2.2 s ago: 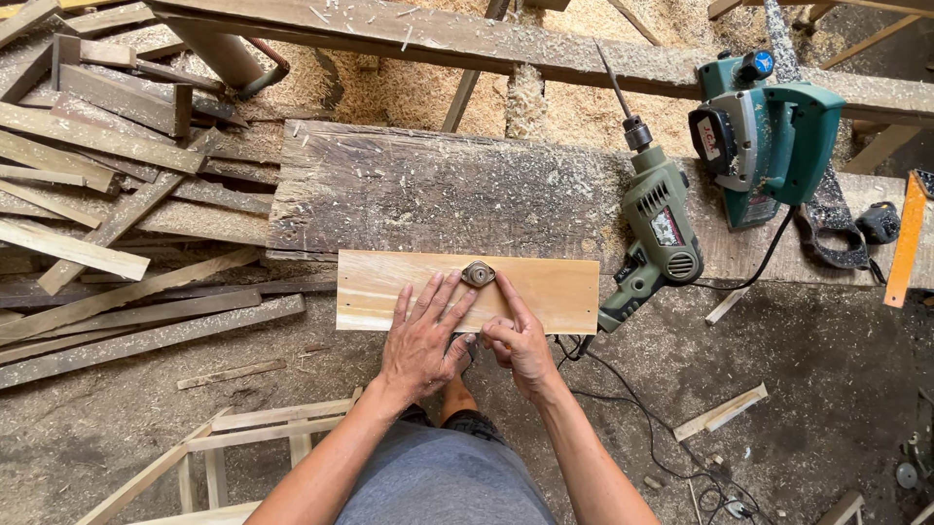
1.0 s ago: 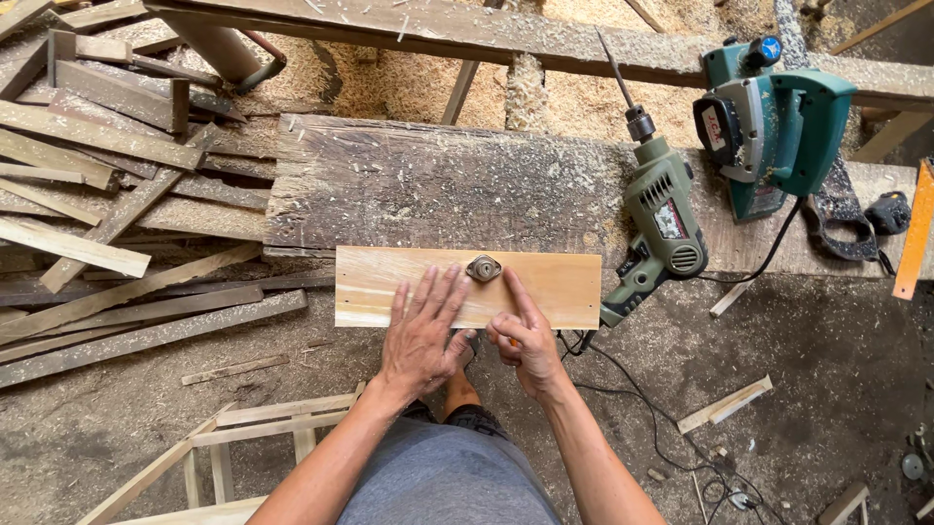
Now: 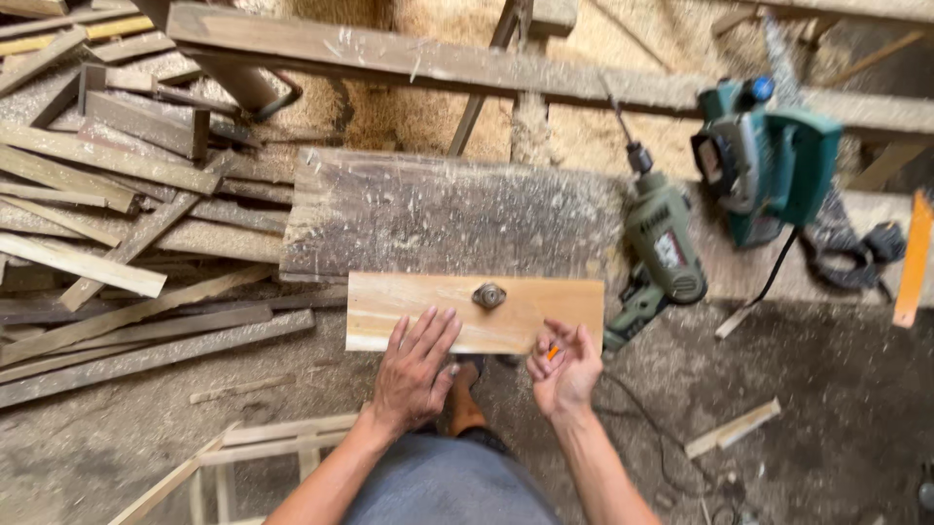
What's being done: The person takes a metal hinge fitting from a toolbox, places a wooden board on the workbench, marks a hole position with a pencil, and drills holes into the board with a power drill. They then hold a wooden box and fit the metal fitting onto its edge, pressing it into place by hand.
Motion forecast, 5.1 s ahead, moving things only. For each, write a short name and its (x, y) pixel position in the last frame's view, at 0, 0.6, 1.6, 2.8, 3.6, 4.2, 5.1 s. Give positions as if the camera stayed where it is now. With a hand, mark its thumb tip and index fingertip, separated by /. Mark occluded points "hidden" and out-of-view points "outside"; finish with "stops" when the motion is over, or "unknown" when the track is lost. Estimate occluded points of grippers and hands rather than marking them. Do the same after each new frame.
short orange pencil: (552, 353) (537, 339) (516, 347) (517, 348) (537, 344) (532, 356) (544, 290)
left hand: (453, 367)/(456, 320) (469, 360)/(467, 312) (483, 360)/(486, 308) (484, 359)/(479, 302) (461, 353)/(458, 302) (444, 375)/(450, 346) (493, 313)/(489, 269)
right hand: (585, 324)/(550, 321) (570, 310)/(533, 309) (513, 316)/(511, 288) (513, 317)/(508, 290) (537, 314)/(522, 305) (540, 332)/(530, 342) (537, 295)/(534, 286)

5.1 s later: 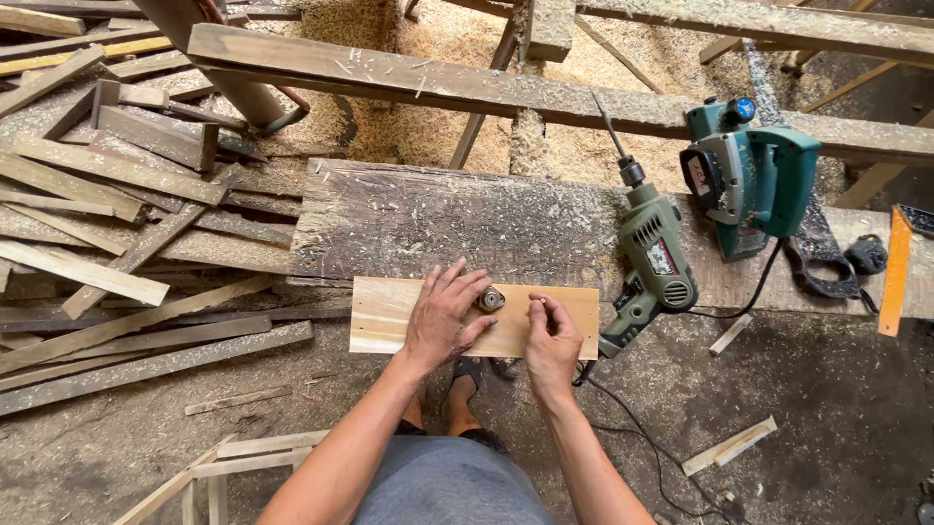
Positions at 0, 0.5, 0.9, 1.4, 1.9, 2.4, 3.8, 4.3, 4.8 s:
small metal lock fitting: (490, 300) (489, 299) (491, 299) (490, 298) (493, 298) (496, 297) (467, 278) (456, 269) (455, 270)
short orange pencil: (541, 299) (513, 298) (512, 299) (505, 298) (509, 291) (513, 284) (537, 273) (512, 267) (512, 279)
left hand: (492, 320)/(488, 278) (491, 316)/(486, 275) (489, 314)/(488, 280) (490, 315)/(489, 281) (492, 315)/(490, 280) (491, 314)/(491, 280) (478, 286)/(468, 263) (462, 284)/(450, 255) (461, 281)/(449, 255)
right hand: (535, 303)/(532, 295) (521, 299)/(518, 289) (517, 299)/(513, 290) (512, 303)/(506, 293) (514, 303)/(505, 291) (521, 288)/(515, 275) (528, 277)/(525, 274) (508, 276)/(506, 277) (502, 289)/(498, 288)

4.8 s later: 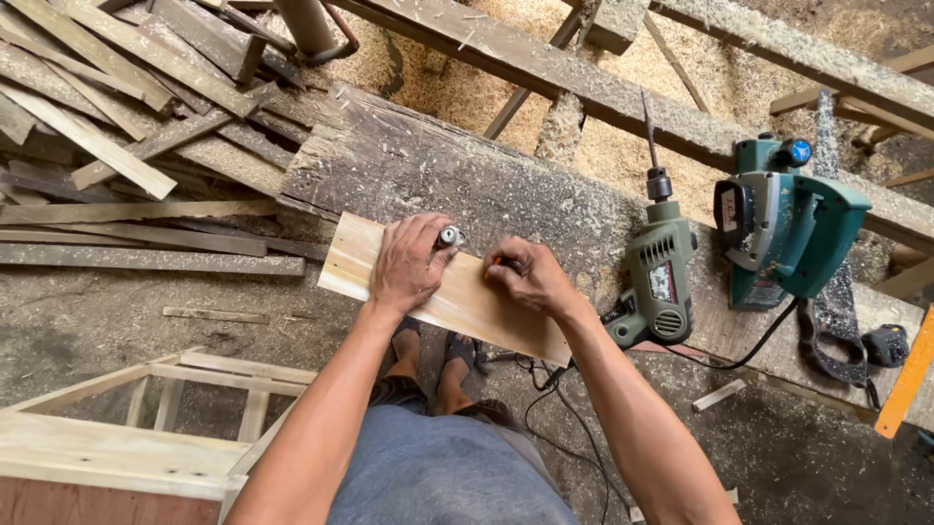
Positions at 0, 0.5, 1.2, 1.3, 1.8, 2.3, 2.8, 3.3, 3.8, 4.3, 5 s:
small metal lock fitting: (450, 236) (442, 231) (443, 231) (444, 229) (453, 234) (458, 239) (455, 201) stops
short orange pencil: (504, 261) hidden hidden hidden (490, 271) (522, 264) (555, 257) (549, 236) (549, 236) (549, 236) hidden
olive green power drill: (661, 277) (661, 277) (661, 277) (661, 277) (661, 277) (661, 277) (661, 277) (661, 277) (650, 281) (663, 272) (598, 307)
left hand: (453, 249)/(448, 219) (444, 241)/(440, 212) (449, 242)/(440, 212) (448, 241)/(438, 211) (458, 247)/(447, 214) (463, 257)/(453, 223) (454, 218)/(454, 189) (472, 254)/(477, 211) (604, 295)/(611, 258) (585, 289)/(591, 251) (600, 199)/(588, 173)
right hand: (492, 270)/(489, 267) (467, 260)/(464, 255) (484, 267)/(480, 264) (492, 270)/(489, 266) (491, 274)/(496, 269) (488, 280)/(487, 286) (565, 264)/(567, 264) (575, 247)/(584, 246) (637, 323)/(666, 340) (651, 307)/(633, 321) (558, 366)/(621, 338)

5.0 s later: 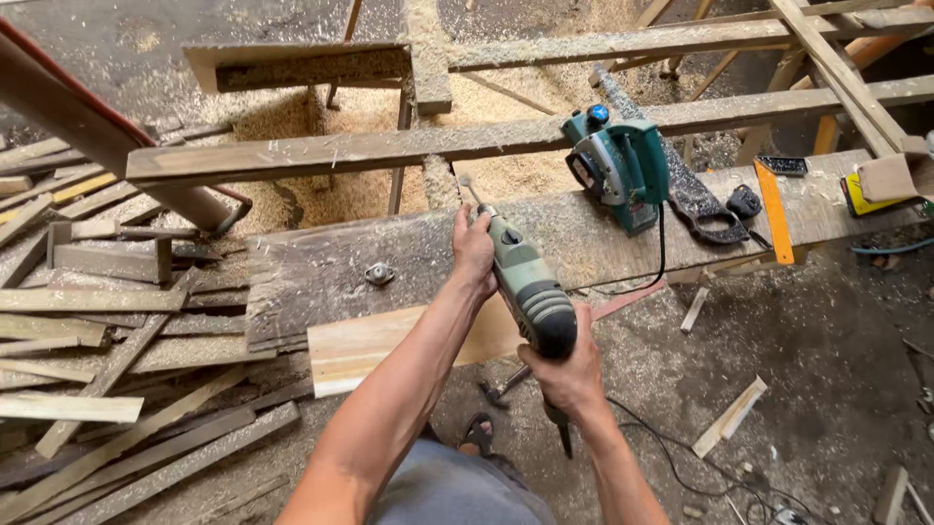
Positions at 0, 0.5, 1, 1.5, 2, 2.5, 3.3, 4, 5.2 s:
olive green power drill: (531, 289) (532, 329) (503, 307) (478, 268) (465, 259) (467, 253) (463, 250) (464, 251) (459, 268)
left hand: (487, 214)/(471, 202) (438, 256)/(450, 262) (449, 299)/(443, 278) (488, 320)/(471, 250) (476, 312)/(460, 250) (473, 309)/(460, 244) (472, 306)/(457, 241) (472, 307)/(459, 244) (483, 308)/(484, 231)
right hand: (523, 345)/(553, 299) (571, 405)/(554, 318) (559, 354)/(520, 291) (540, 319)/(509, 270) (526, 302)/(490, 254) (529, 292)/(489, 247) (526, 289)/(485, 237) (526, 287)/(494, 244) (511, 311)/(503, 289)

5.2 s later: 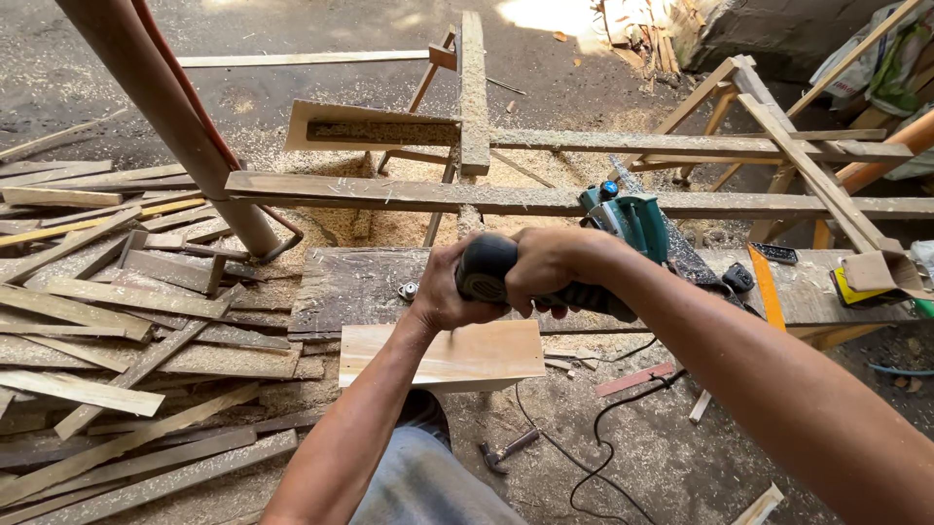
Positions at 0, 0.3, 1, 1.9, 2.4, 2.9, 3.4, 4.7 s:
olive green power drill: (489, 271) (488, 281) (490, 288) (490, 287) (489, 285) (492, 282) (489, 279) (475, 291)
left hand: (503, 311)/(510, 250) (505, 320)/(512, 259) (504, 325)/(510, 269) (506, 320)/(505, 265) (505, 319)/(503, 264) (508, 317)/(507, 264) (511, 318)/(513, 257) (501, 315)/(486, 259)
right hand: (526, 311)/(521, 300) (522, 324)/(505, 298) (528, 328)/(490, 295) (530, 323)/(493, 295) (533, 323)/(491, 288) (530, 322)/(508, 304) (524, 319)/(512, 299) (521, 318)/(472, 280)

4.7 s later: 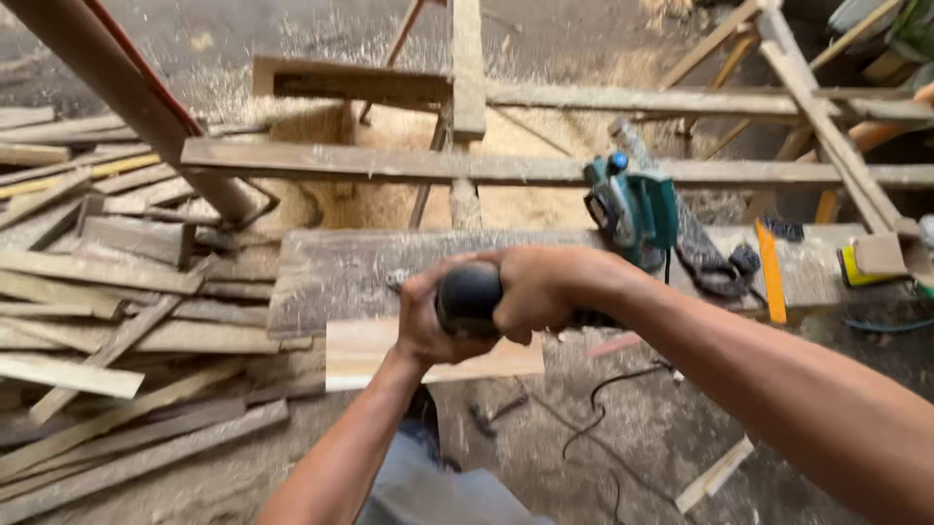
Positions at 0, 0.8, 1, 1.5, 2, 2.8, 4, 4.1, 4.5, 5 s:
olive green power drill: (470, 299) (492, 301) (492, 300) (495, 294) (496, 299) (491, 302) (503, 327) (505, 327) (513, 326) (506, 305)
left hand: (499, 326)/(482, 262) (511, 331)/(502, 266) (512, 331)/(501, 267) (514, 329)/(512, 267) (513, 333)/(513, 269) (511, 334)/(507, 267) (451, 379)/(435, 293) (433, 399)/(431, 310) (429, 372)/(438, 307) (429, 370)/(434, 300)
right hand: (523, 336)/(466, 282) (540, 345)/(488, 285) (538, 341)/(490, 284) (542, 341)/(484, 283) (542, 346)/(482, 293) (540, 346)/(482, 287) (561, 365)/(505, 295) (558, 369)/(501, 299) (569, 368)/(506, 301) (553, 343)/(523, 307)

